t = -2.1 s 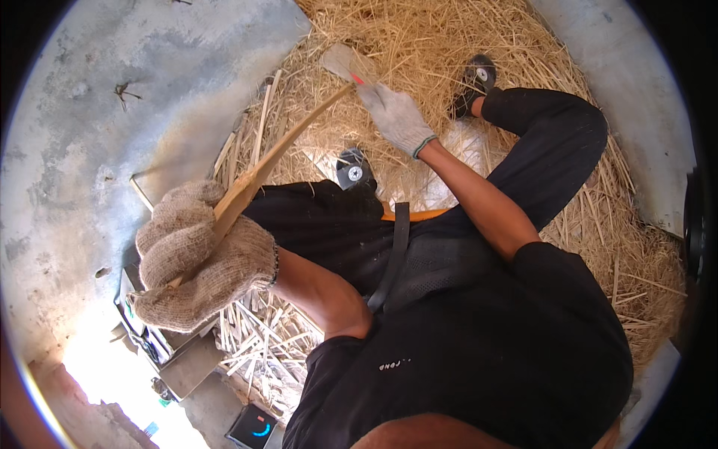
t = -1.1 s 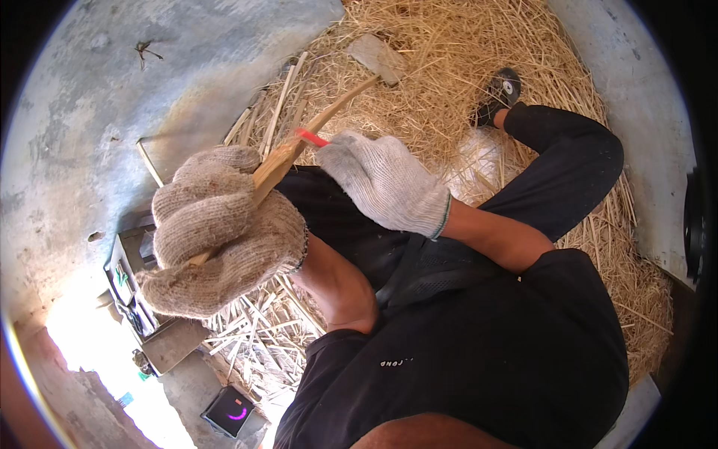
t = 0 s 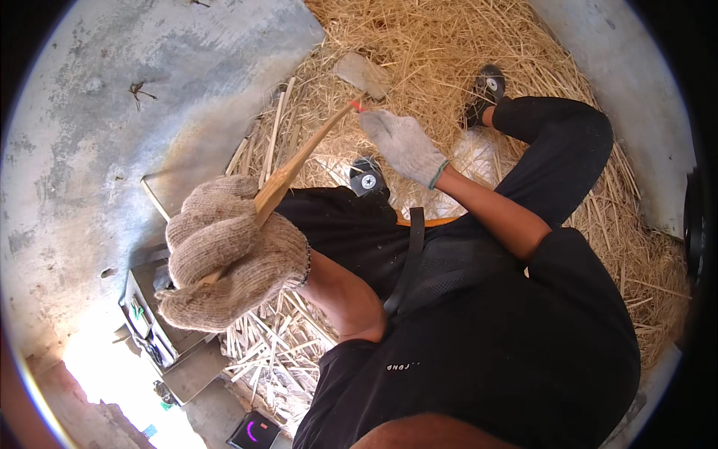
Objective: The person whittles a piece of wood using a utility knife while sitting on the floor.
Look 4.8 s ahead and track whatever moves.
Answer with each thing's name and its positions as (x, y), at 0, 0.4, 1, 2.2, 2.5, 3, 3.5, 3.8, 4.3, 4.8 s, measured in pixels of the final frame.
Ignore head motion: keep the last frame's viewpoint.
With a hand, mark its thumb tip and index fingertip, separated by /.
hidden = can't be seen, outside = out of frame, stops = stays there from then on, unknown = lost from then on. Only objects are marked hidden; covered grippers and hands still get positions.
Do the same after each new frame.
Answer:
long wooden strip: (287, 173) (299, 169) (292, 170) (287, 181) (284, 176) (291, 168) (300, 159) (315, 144) (291, 168) (268, 143)
red utility knife: (360, 108) (360, 117) (315, 151) (376, 119) (317, 155) (410, 123) (348, 126) (420, 139) (362, 114) (380, 107)
left hand: (203, 336)/(231, 244) (199, 332)/(225, 245) (177, 308)/(188, 222) (192, 309)/(169, 233) (180, 304)/(162, 232) (168, 277)/(158, 213) (183, 259)/(177, 212) (164, 254)/(215, 210) (145, 286)/(196, 253) (128, 258)/(138, 209)
right hand: (365, 124)/(370, 126) (365, 131)/(373, 132) (325, 169)/(330, 168) (370, 134)/(380, 129) (328, 169)/(328, 161) (400, 128)/(403, 121) (345, 139)/(347, 134) (406, 134)/(419, 144) (375, 121)/(383, 130) (384, 115)/(386, 123)

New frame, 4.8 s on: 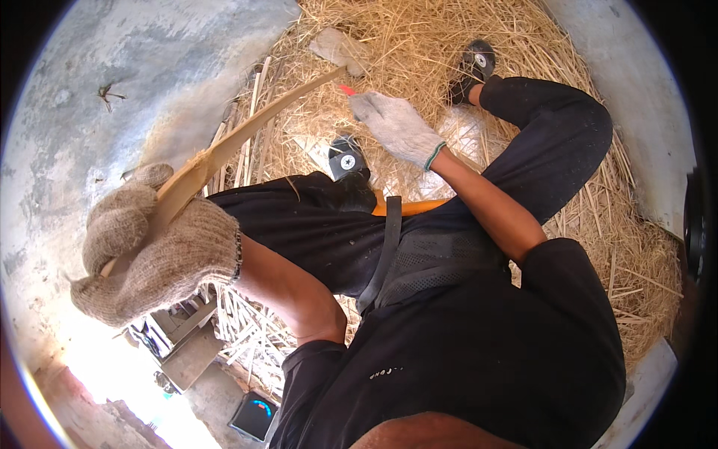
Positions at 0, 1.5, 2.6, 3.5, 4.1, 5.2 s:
long wooden strip: (219, 154) (197, 179) (205, 156) (197, 149) (211, 138) (186, 169)
red utility knife: (349, 92) (323, 87) (362, 17) (328, 46) (339, 67) (335, 72)
left hand: (103, 293)/(105, 242) (107, 297)/(137, 243) (98, 273)/(116, 227) (93, 225)/(107, 196) (108, 239)/(106, 211) (94, 263)/(127, 250)
right hand: (351, 102)/(358, 107) (330, 87)/(336, 105) (366, 22)/(367, 51) (334, 49)/(333, 72) (333, 72)/(335, 74) (339, 84)/(348, 91)

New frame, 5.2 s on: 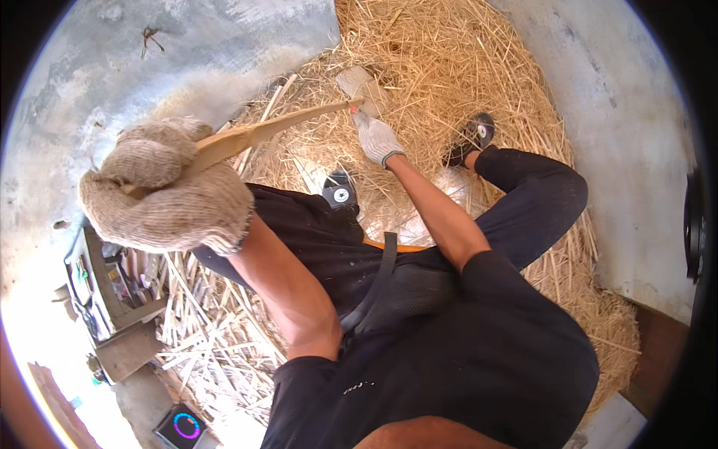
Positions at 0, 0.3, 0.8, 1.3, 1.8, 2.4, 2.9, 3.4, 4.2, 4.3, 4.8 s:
long wooden strip: (256, 132) (250, 143) (253, 140) (248, 140) (251, 144) (249, 149) (254, 145) (258, 155) (316, 142) (317, 142) (300, 147)
red utility knife: (355, 111) (366, 113) (346, 114) (374, 89) (349, 112) (345, 97) (372, 104) (328, 125) (368, 126) (366, 122) (313, 153)
left hand: (101, 187)/(154, 187) (107, 204)/(117, 163) (102, 203)/(130, 176) (105, 204)/(132, 177) (113, 199)/(135, 168) (114, 207)/(148, 186) (92, 226)/(149, 230) (103, 226)/(174, 229) (149, 237)/(231, 224) (157, 245)/(234, 225) (126, 232)/(205, 234)
right hand: (355, 122)/(359, 131) (372, 109)/(360, 126) (349, 120)/(358, 125) (378, 88)/(367, 106) (350, 111)/(350, 129) (349, 117)/(359, 114) (369, 119)/(375, 116) (330, 134)/(338, 141) (369, 131)/(369, 144) (366, 131)/(365, 144) (320, 162)/(329, 163)

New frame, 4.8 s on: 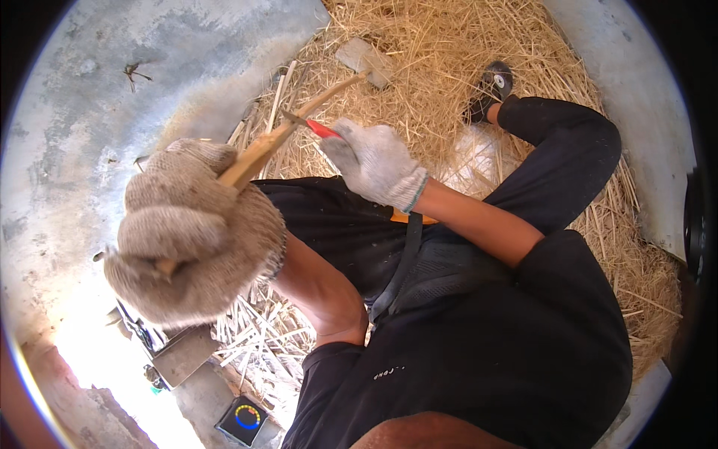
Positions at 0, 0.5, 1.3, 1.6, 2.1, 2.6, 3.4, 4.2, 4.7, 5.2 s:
long wooden strip: (276, 137) (286, 153) (315, 148) (305, 153) (322, 149) (307, 158) (289, 162) (291, 161) (296, 144) (294, 133)
red utility knife: (321, 130) (343, 118) (377, 93) (356, 151) (391, 105) (342, 153) (334, 163) (386, 90) (367, 111) (362, 118)
left hand: (124, 260)/(194, 247) (133, 294)/(235, 269) (205, 338)/(263, 303) (198, 327)/(265, 293) (190, 332)/(270, 296) (219, 339)/(270, 302) (215, 344)/(253, 293) (202, 366)/(246, 290) (142, 318)/(192, 219) (132, 301)/(174, 204)
right hand: (328, 138)/(341, 137) (355, 130)/(362, 139) (379, 108)/(385, 118) (363, 164)/(379, 167) (391, 119)/(400, 114) (347, 169)/(358, 168) (348, 171)/(351, 168) (394, 100)/(400, 107) (392, 131)/(382, 130) (346, 150)/(343, 159)

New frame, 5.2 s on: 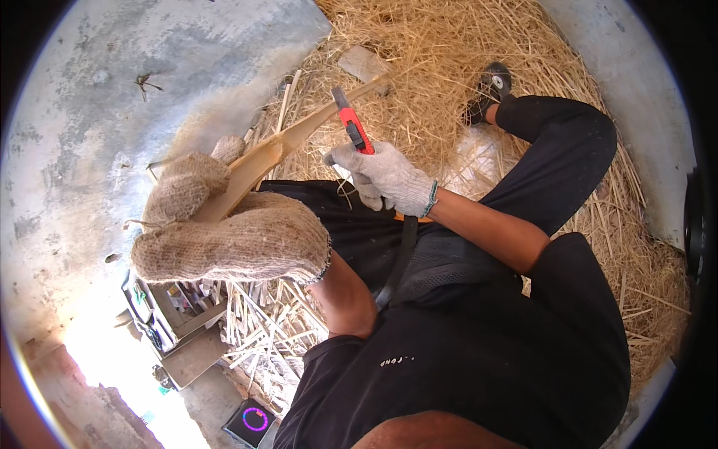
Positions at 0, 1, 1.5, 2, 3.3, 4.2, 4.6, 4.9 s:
long wooden strip: (282, 144) (264, 156) (281, 163) (276, 160) (252, 194) (265, 185) (294, 168) (327, 161)
red utility knife: (353, 127) (472, 119) (328, 158) (414, 107) (363, 103) (370, 111) (347, 115) (398, 99)
left hand: (146, 283)/(184, 204) (143, 247)/(170, 201) (179, 282)/(169, 231) (161, 285)/(211, 232) (164, 240)/(196, 217) (175, 252)/(235, 217) (184, 252)/(257, 215) (184, 255)/(263, 220)
right hand: (339, 157)/(339, 166) (460, 135)/(472, 127) (342, 173)/(348, 164) (402, 113)/(414, 114) (368, 124)/(373, 120) (372, 130)/(385, 132) (358, 136)/(360, 132) (393, 106)/(408, 121)

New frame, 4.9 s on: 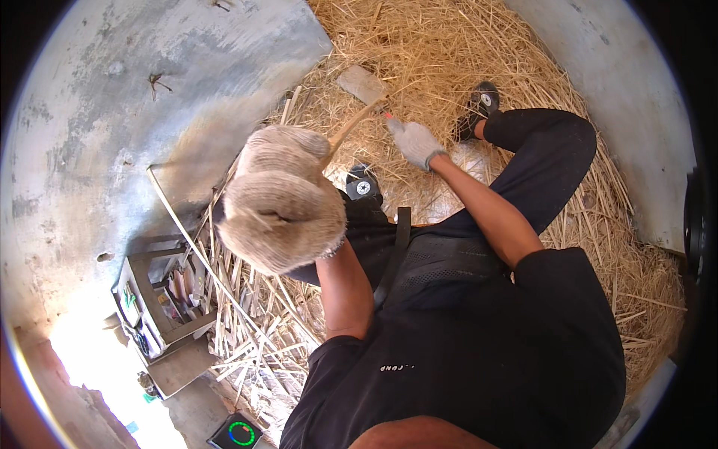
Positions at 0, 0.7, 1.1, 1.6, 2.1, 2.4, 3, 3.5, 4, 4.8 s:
long wooden strip: (335, 141) (313, 141) (308, 136) (305, 131) (292, 152) (292, 145) (297, 136) (301, 128) (296, 136) (279, 141)
red utility knife: (389, 116) (368, 130) (347, 132) (401, 117) (361, 114) (376, 115) (370, 104) (383, 79) (387, 106) (386, 122)
left hand: (202, 214)/(276, 192) (193, 243)/(273, 203) (174, 238)/(247, 208) (193, 248)/(236, 210) (184, 263)/(219, 216) (167, 256)/(214, 211) (159, 206)/(220, 174) (156, 177)/(219, 168) (166, 191)/(224, 185) (167, 209)/(228, 181)
right hand: (384, 121)/(398, 137) (371, 153)/(379, 152) (357, 142)/(360, 147) (402, 118)/(413, 132) (365, 122)/(374, 127) (374, 118)/(389, 129) (367, 104)/(379, 114) (382, 81)/(377, 102) (392, 102)/(388, 122) (383, 126)/(401, 140)

